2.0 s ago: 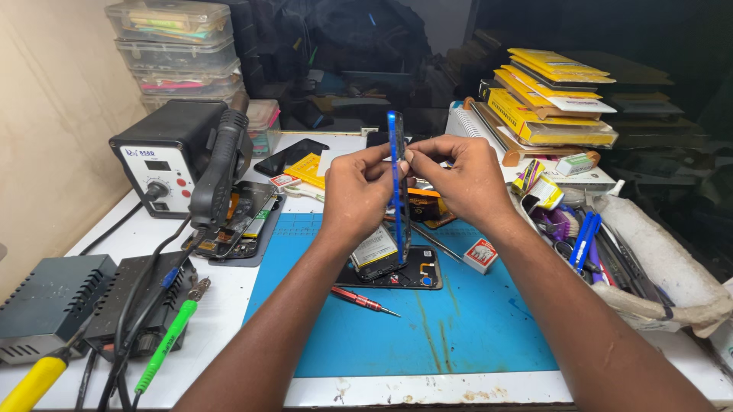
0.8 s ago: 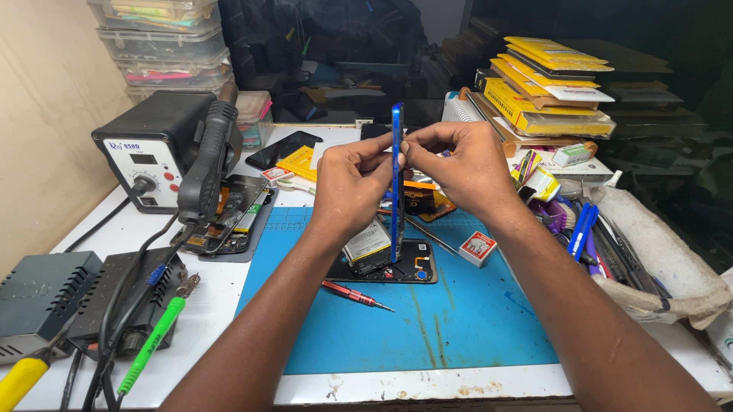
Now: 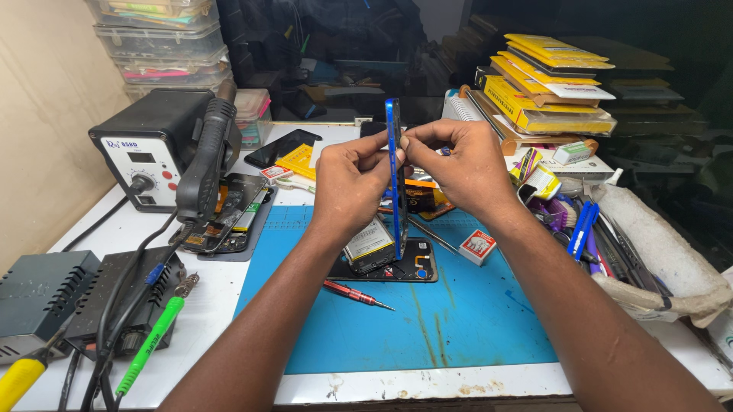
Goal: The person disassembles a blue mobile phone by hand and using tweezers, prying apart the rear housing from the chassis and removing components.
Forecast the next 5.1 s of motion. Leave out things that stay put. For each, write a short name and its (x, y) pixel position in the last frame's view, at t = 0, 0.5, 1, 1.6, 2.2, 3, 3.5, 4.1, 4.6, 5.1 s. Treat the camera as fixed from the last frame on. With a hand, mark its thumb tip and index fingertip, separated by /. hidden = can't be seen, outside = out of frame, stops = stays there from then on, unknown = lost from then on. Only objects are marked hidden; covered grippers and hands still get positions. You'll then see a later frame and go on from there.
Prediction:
blue phone housing frame: (395, 177) (397, 178) (393, 179) (389, 178) (394, 178) (392, 178) (401, 177) (394, 178) (374, 167) (358, 145)
left hand: (401, 154)/(401, 132) (402, 154)/(400, 130) (402, 157)/(403, 135) (399, 154)/(402, 135) (401, 155)/(398, 134) (400, 155)/(401, 136) (400, 154)/(400, 129) (401, 154)/(402, 134) (389, 144)/(387, 130) (355, 143)/(352, 135)
right hand: (404, 144)/(402, 141) (404, 145)/(402, 142) (404, 145)/(402, 139) (402, 142)/(399, 139) (402, 147)/(402, 141) (404, 146)/(403, 140) (402, 143)/(402, 141) (404, 145)/(403, 142) (409, 130)/(400, 133) (396, 161)/(393, 169)

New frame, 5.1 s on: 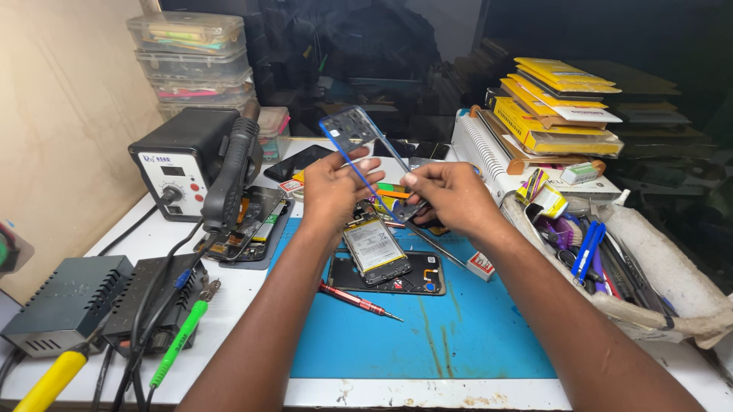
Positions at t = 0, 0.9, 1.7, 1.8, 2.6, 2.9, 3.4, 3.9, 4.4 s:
blue phone housing frame: (371, 164) (345, 131) (327, 109) (327, 109) (382, 145) (413, 167) (418, 167) (416, 161) (424, 149)
left hand: (369, 162)/(366, 154) (322, 150)/(322, 150) (322, 148)/(311, 139) (321, 149)/(308, 140) (359, 170)/(358, 165) (382, 184)/(379, 173) (385, 182)/(370, 176) (384, 173)/(371, 171) (385, 164)/(373, 157)
right hand: (407, 179)/(404, 186) (433, 186)/(438, 182) (315, 290)/(312, 278) (307, 301)/(302, 289) (393, 167)/(391, 165) (407, 191)/(402, 187) (417, 190)/(412, 186) (414, 188)/(409, 185) (420, 179)/(411, 176)

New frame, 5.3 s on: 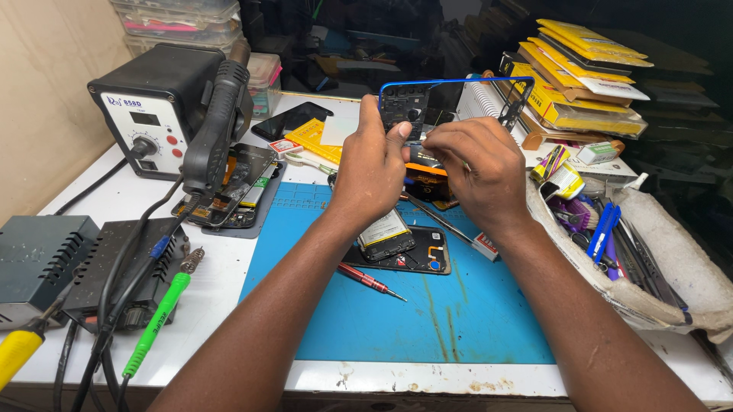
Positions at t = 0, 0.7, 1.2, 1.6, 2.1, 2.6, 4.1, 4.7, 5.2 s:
blue phone housing frame: (454, 110) (461, 111) (442, 98) (451, 98) (466, 103) (465, 98) (457, 105) (458, 104) (458, 97)
left hand: (405, 124)/(392, 119) (416, 140)/(395, 118) (398, 129)/(380, 112) (410, 128)/(391, 113) (417, 129)/(396, 117) (409, 128)/(399, 118) (411, 136)/(405, 117) (405, 126)/(402, 115) (401, 120)/(400, 106)
right hand: (432, 149)/(431, 145) (437, 146)/(441, 136) (435, 152)/(463, 137) (449, 124)/(434, 143) (448, 127)/(431, 143) (439, 139)/(450, 125) (436, 143)/(437, 137) (441, 137)/(447, 130) (452, 129)/(463, 131)

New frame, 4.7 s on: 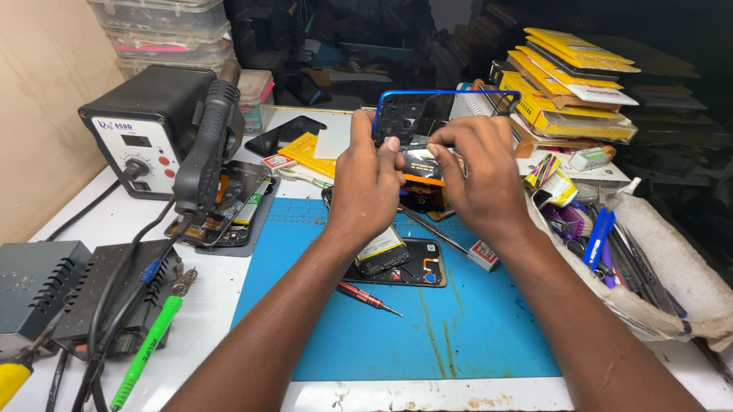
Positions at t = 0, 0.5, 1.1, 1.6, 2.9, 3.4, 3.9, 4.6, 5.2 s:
blue phone housing frame: (444, 117) (443, 111) (382, 96) (387, 108) (402, 102) (389, 93) (374, 92) (406, 118) (417, 119)
metal tweezers: (439, 233) (439, 233) (430, 227) hidden hidden hidden hidden (506, 108) (459, 152)
left hand: (393, 141)/(389, 130) (388, 134)/(387, 121) (347, 128)/(348, 114) (348, 130)/(347, 119) (357, 127)/(355, 120) (350, 122)/(346, 112) (335, 126)/(328, 107) (366, 139)/(361, 126) (372, 140)/(365, 125)
right hand: (429, 151)/(434, 143) (439, 142)/(450, 144) (410, 198)/(421, 196) (443, 182)/(450, 181) (474, 160)/(474, 153) (483, 162)/(480, 158) (481, 195)/(477, 194) (508, 91)/(474, 127) (429, 156)/(444, 146)

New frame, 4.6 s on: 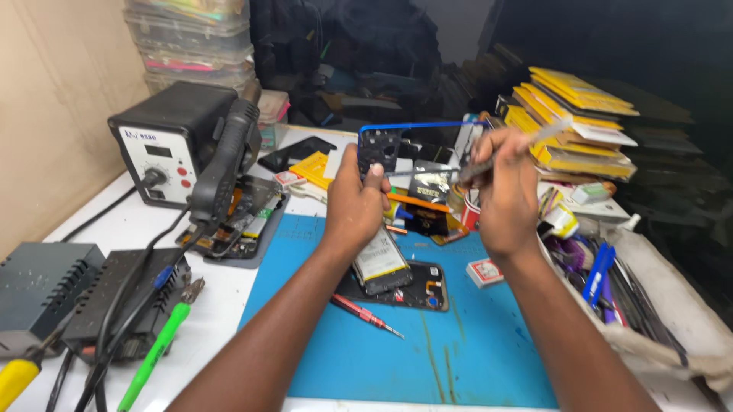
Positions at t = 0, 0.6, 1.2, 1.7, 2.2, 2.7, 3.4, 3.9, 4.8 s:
blue phone housing frame: (421, 149) (432, 150) (433, 149) (435, 150) (436, 151) (435, 150) (446, 149) (446, 143) (436, 140)
metal tweezers: (518, 147) (472, 184) (470, 185) (470, 183) (474, 183) (486, 178) (495, 182) stops
left hand: (382, 166)/(378, 153) (389, 167)/(383, 152) (391, 167)/(391, 162) (390, 167)/(388, 159) (392, 170)/(391, 159) (394, 168)/(393, 159) (391, 165)/(395, 162) (397, 168)/(386, 147) (393, 166)/(392, 159)
right hand: (519, 131)/(486, 161) (442, 185)/(457, 177) (440, 185)/(452, 178) (442, 185)/(454, 177) (443, 184)/(455, 178) (453, 179)/(468, 173) (461, 177)/(479, 172) (456, 180)/(473, 175) (453, 180)/(471, 174)

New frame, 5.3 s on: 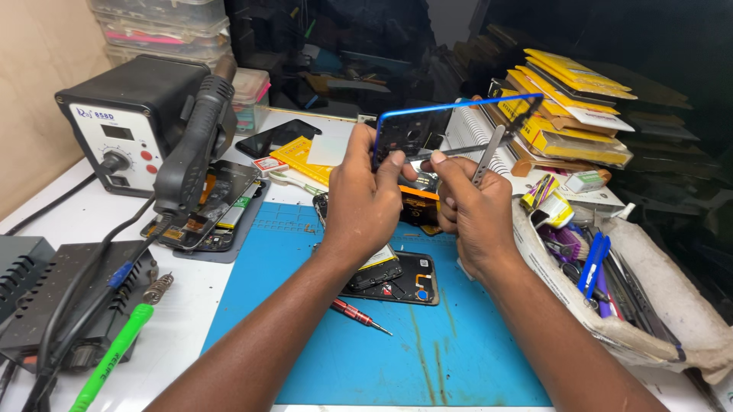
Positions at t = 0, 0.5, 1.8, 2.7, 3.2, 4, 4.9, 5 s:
blue phone housing frame: (456, 128) (452, 128) (456, 131) (467, 141) (470, 137) stops
metal tweezers: (484, 164) (482, 160) (489, 156) (495, 154) stops
left hand: (399, 154)/(397, 149) (417, 159)/(410, 146) (424, 172)/(430, 163) (424, 176)/(434, 156) (424, 173)/(436, 151) (422, 177)/(439, 152) (426, 178)/(440, 155) (430, 168)/(438, 155)

